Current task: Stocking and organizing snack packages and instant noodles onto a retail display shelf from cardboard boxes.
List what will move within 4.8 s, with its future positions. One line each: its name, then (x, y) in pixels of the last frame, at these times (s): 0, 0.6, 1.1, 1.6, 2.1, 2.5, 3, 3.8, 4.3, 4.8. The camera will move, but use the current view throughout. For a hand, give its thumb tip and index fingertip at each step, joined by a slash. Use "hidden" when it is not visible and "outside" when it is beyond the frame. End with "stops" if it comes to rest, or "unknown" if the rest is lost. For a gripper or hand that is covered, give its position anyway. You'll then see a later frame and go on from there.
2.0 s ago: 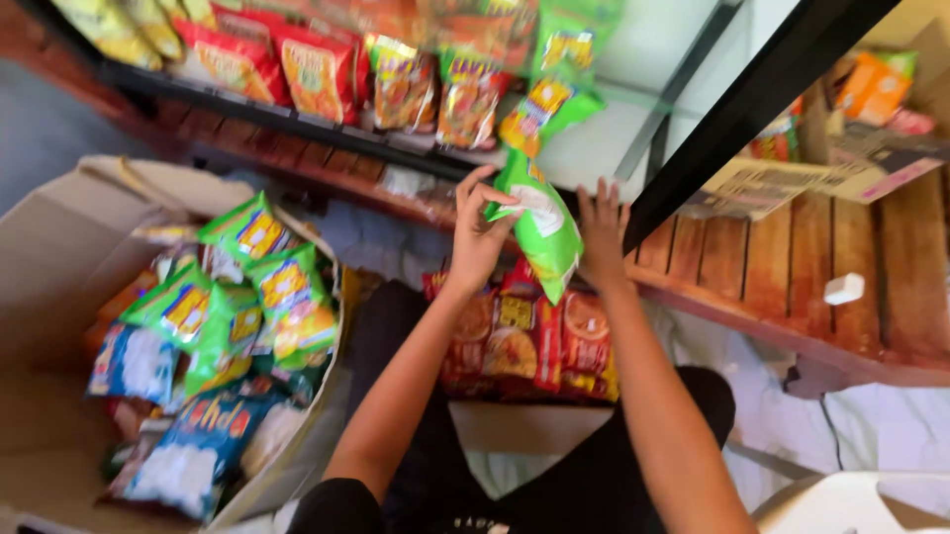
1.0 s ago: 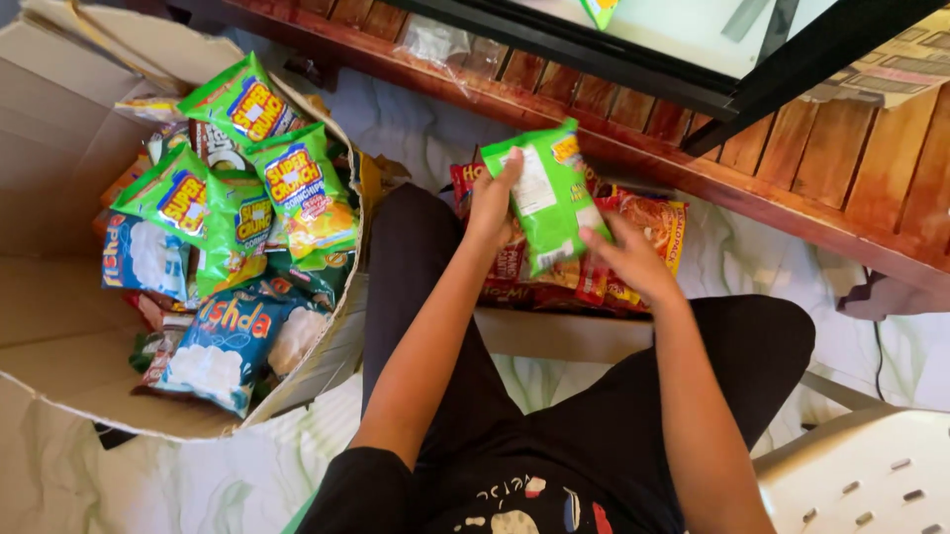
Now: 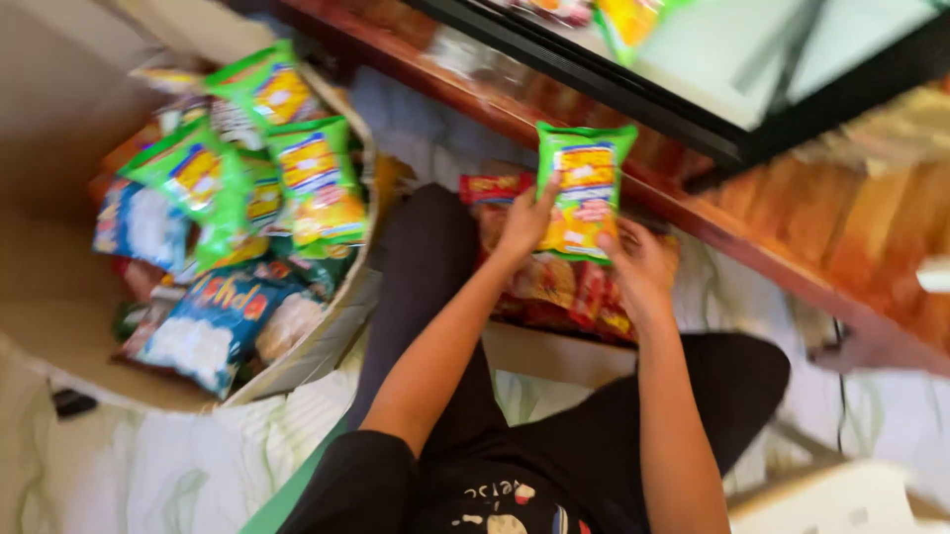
green Super Crunch corn chips bag: (582, 191) (325, 170) (317, 147) (334, 170) (334, 170) (334, 170) hidden hidden hidden hidden
green Super Crunch corn chips bag: (629, 22) (629, 22) (629, 22) (629, 22) (629, 22) (718, 110) (342, 177) (336, 147) stops
green Super Crunch corn chips bag: (245, 205) (245, 205) (207, 197) (214, 216) (214, 216) (214, 216) (214, 216) hidden hidden hidden
left hand: (556, 180)/(555, 199) (306, 248)/(260, 202) (288, 229)/(219, 176) (469, 121)/(461, 50) (620, 46)/outside (642, 168)/(698, 92) (345, 230)/(365, 187) (467, 162)/(474, 89) (652, 59)/(685, 2) (682, 55)/outside
right hand: (602, 237)/(612, 218) (337, 208)/(322, 150) (325, 187)/(322, 136) (465, 154)/(470, 101) (644, 152)/(673, 91) (774, 141)/(727, 102) (386, 158)/(383, 131) (514, 108)/(497, 104) outside outside

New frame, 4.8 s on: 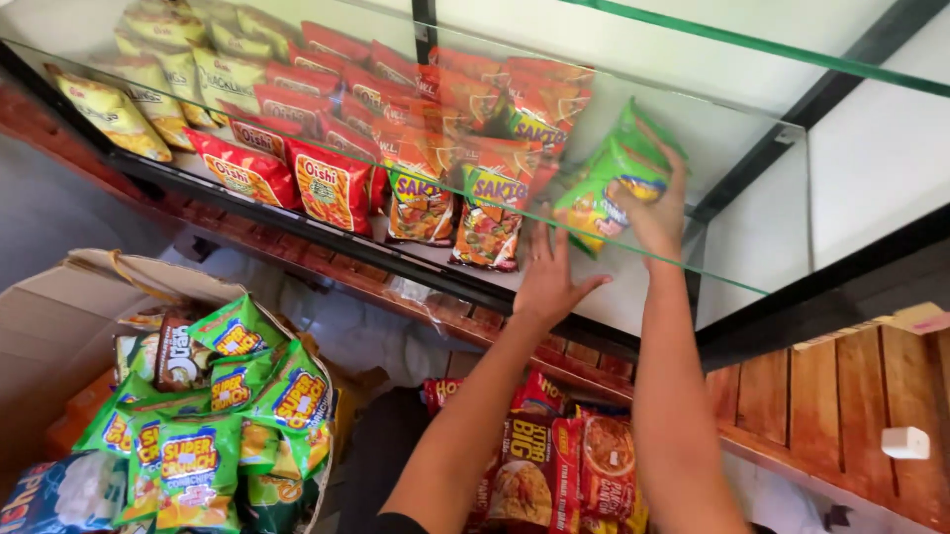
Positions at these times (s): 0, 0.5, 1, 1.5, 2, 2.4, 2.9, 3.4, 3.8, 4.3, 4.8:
green Super Crunch corn chips bag: (612, 188) (604, 294) (561, 423) (549, 426) (547, 426) (533, 405) (330, 393) (242, 488) (222, 478) stops
green Super Crunch corn chips bag: (641, 133) (620, 238) (620, 238) (620, 238) (620, 238) (620, 238) (620, 238) (620, 238) (620, 238) (629, 237) (580, 370)
left hand: (606, 281)/(562, 219) (583, 348)/(558, 295) (514, 422)/(487, 371) (487, 387)/(506, 378) (480, 382)/(508, 375) (466, 374)/(487, 370) (274, 474)/(269, 475) outside/(234, 527) (491, 375)/(489, 347) (608, 271)/(618, 222) (541, 429)/(529, 364)
right hand: (609, 194)/(653, 148) (648, 311)/(681, 297) (619, 420)/(612, 428) (601, 423)/(587, 422) (606, 430)/(585, 424) (620, 415)/(604, 418) (363, 386)/(385, 348) (267, 486)/(242, 462) (555, 337)/(561, 304) (571, 343)/(603, 300) (586, 353)/(596, 314)

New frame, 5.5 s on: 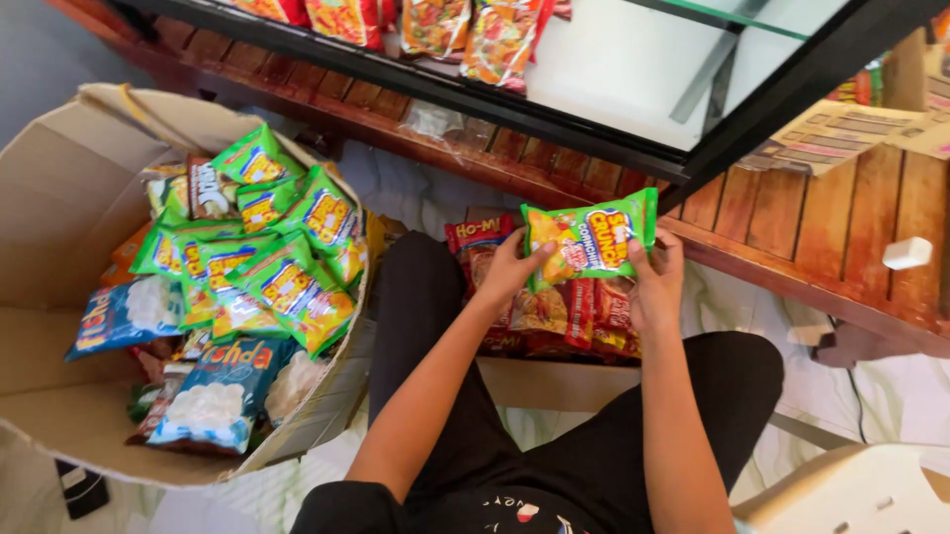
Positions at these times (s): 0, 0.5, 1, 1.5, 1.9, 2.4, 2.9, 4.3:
green Super Crunch corn chips bag: (589, 240) (318, 215) (281, 253) (298, 261) stops
orange Sakto snack bag: (502, 40) (502, 40) (502, 40) (502, 40) (497, 25) (526, 85) (539, 210) (238, 255)
left hand: (552, 247)/(539, 227) (321, 262)/(271, 263) (286, 287)/(234, 272) (513, 91)/(495, 33) (524, 62)/outside (537, 101)/(480, 32) (543, 218)/(527, 208) (356, 179)/(336, 139)
right hand: (633, 246)/(644, 229) (339, 243)/(319, 219) (288, 291)/(249, 257) (535, 108)/(541, 77) (527, 124)/(536, 106) (567, 125)/(564, 94) (542, 246)/(559, 210) (424, 151)/(413, 133)

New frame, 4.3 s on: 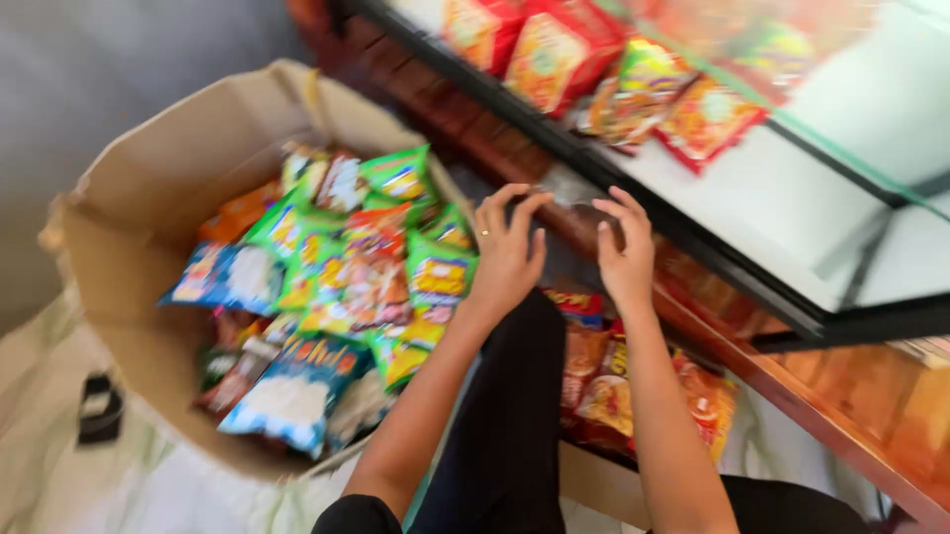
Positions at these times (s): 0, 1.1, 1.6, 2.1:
red Oishi snack bag: (710, 119) (711, 131) (757, 234) (706, 364)
orange Sakto snack bag: (775, 52) (805, 91) (816, 228) (816, 228)
left hand: (533, 230)/(539, 189) (698, 197)/(713, 148) (690, 275)/(740, 246) (662, 355)/(667, 317)
right hand: (603, 221)/(599, 200) (777, 118)/(785, 111) (813, 292)/(794, 271) (739, 374)/(737, 362)

